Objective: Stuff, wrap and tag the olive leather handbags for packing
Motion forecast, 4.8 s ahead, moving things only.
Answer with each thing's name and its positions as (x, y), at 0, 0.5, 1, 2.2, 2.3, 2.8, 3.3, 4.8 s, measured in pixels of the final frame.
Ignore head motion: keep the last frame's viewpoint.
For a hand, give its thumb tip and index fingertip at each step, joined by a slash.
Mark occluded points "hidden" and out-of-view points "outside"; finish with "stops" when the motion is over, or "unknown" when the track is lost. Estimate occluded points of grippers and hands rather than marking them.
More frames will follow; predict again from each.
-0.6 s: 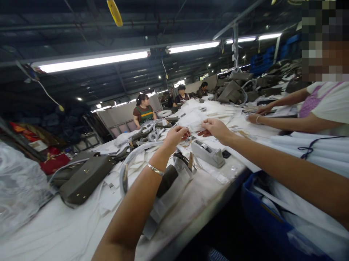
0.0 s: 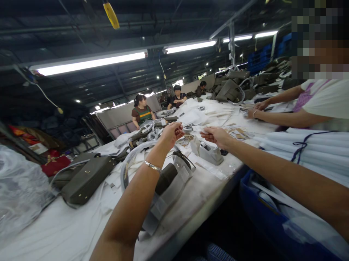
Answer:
brown cardboard hang tag: (195, 149) (190, 169) (187, 161) (203, 188) (203, 188) (203, 188) (203, 188) (148, 190)
left hand: (183, 123)/(181, 126) (189, 127)/(185, 130) (189, 127)/(185, 132) (186, 129)/(181, 132) (187, 130)/(182, 135) (154, 144)/(155, 145) (114, 168)/(120, 171) (109, 204)/(118, 194)
right hand: (203, 129)/(204, 130) (201, 139)/(202, 140) (189, 160)/(192, 153) (197, 147)/(195, 134) (190, 154)/(188, 134) (176, 167)/(172, 160) (152, 175)/(154, 176) (130, 201)/(125, 204)

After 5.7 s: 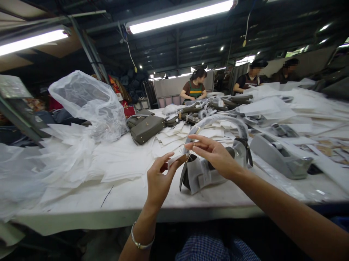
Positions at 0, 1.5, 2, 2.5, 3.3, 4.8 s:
olive handbag with wrapped flap and handle: (210, 170) (210, 170) (210, 170) (210, 170) (210, 170) (196, 158)
brown cardboard hang tag: (182, 159) (209, 169) stops
coiled strap in white wrap: hidden hidden (272, 125) (270, 116) (222, 129) (213, 115)
right hand: (193, 150)/(186, 137) (303, 155)/(290, 149) (273, 119)/(276, 120) (281, 111)/(281, 118) (222, 133)/(216, 139) (273, 174)/(266, 169)

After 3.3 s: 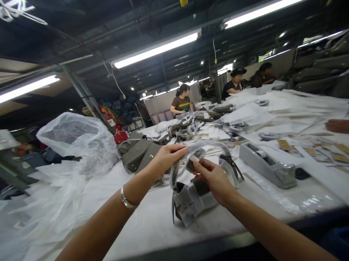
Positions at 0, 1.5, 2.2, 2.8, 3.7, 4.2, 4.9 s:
olive handbag with wrapped flap and handle: (201, 194) (185, 182) (197, 187) (199, 186) (196, 183) (197, 186) (199, 186)
coiled strap in white wrap: (195, 157) (185, 145) (194, 153) (193, 155) (196, 156) (212, 156) (214, 157)
small tan cardboard strip: hidden (248, 179) (241, 180) (235, 180) (216, 165) (202, 163) (208, 165)
left hand: (192, 149)/(191, 149) (184, 142)/(179, 144) (193, 152)/(190, 150) (194, 152)/(193, 151) (193, 149)/(193, 153) (209, 162)/(209, 159) (206, 163)/(194, 146)
right hand: (194, 163)/(193, 167) (263, 187)/(255, 182) (243, 173)/(242, 170) (245, 175)/(244, 173) (236, 180)/(232, 187) (210, 169)/(209, 174) (212, 164)/(215, 176)

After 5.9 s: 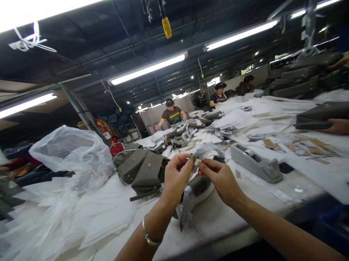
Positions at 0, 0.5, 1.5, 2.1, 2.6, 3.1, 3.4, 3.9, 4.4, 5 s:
olive handbag with wrapped flap and handle: (196, 190) (199, 191) (202, 187) (198, 189) (200, 185) (200, 184) (201, 184) (199, 187) stops
left hand: (194, 159)/(192, 156) (194, 160)/(195, 155) (197, 170)/(196, 156) (197, 163)/(193, 158) (197, 163)/(193, 157) (195, 161)/(190, 155) (194, 160)/(189, 155) (198, 165)/(194, 157) stops
right hand: (197, 164)/(196, 167) (198, 160)/(200, 170) (198, 163)/(200, 172) (205, 162)/(200, 166) unknown

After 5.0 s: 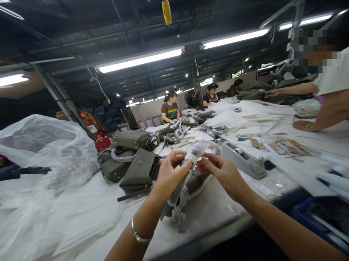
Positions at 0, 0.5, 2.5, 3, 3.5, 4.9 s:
olive handbag with gold clasp: (140, 170) (140, 170) (140, 170) (141, 168) (143, 164) (190, 185)
left hand: (193, 161)/(187, 155) (174, 169)/(177, 162) (181, 156)/(182, 152) (134, 168)/(133, 169) (129, 165)/(130, 169) (194, 218)/(187, 185)
right hand: (201, 159)/(197, 157) (194, 154)/(194, 152) unknown

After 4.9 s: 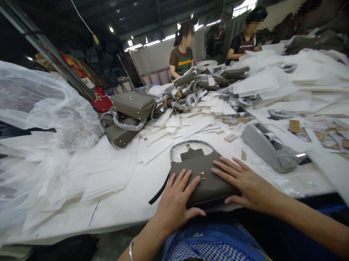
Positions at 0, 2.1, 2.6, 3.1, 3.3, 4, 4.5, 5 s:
olive handbag with gold clasp: (202, 180) (194, 186) stops
white protective sheet: (109, 170) (104, 174) (160, 162) (182, 147) (183, 145) (189, 173) (193, 173) (192, 180)
right hand: (226, 195)/(213, 171) (131, 163)/(127, 167) (176, 142)/(172, 139) (186, 148)/(180, 136) (189, 158)/(181, 144) (220, 179)/(201, 175) (212, 195)/(199, 180) (209, 190)/(196, 179)

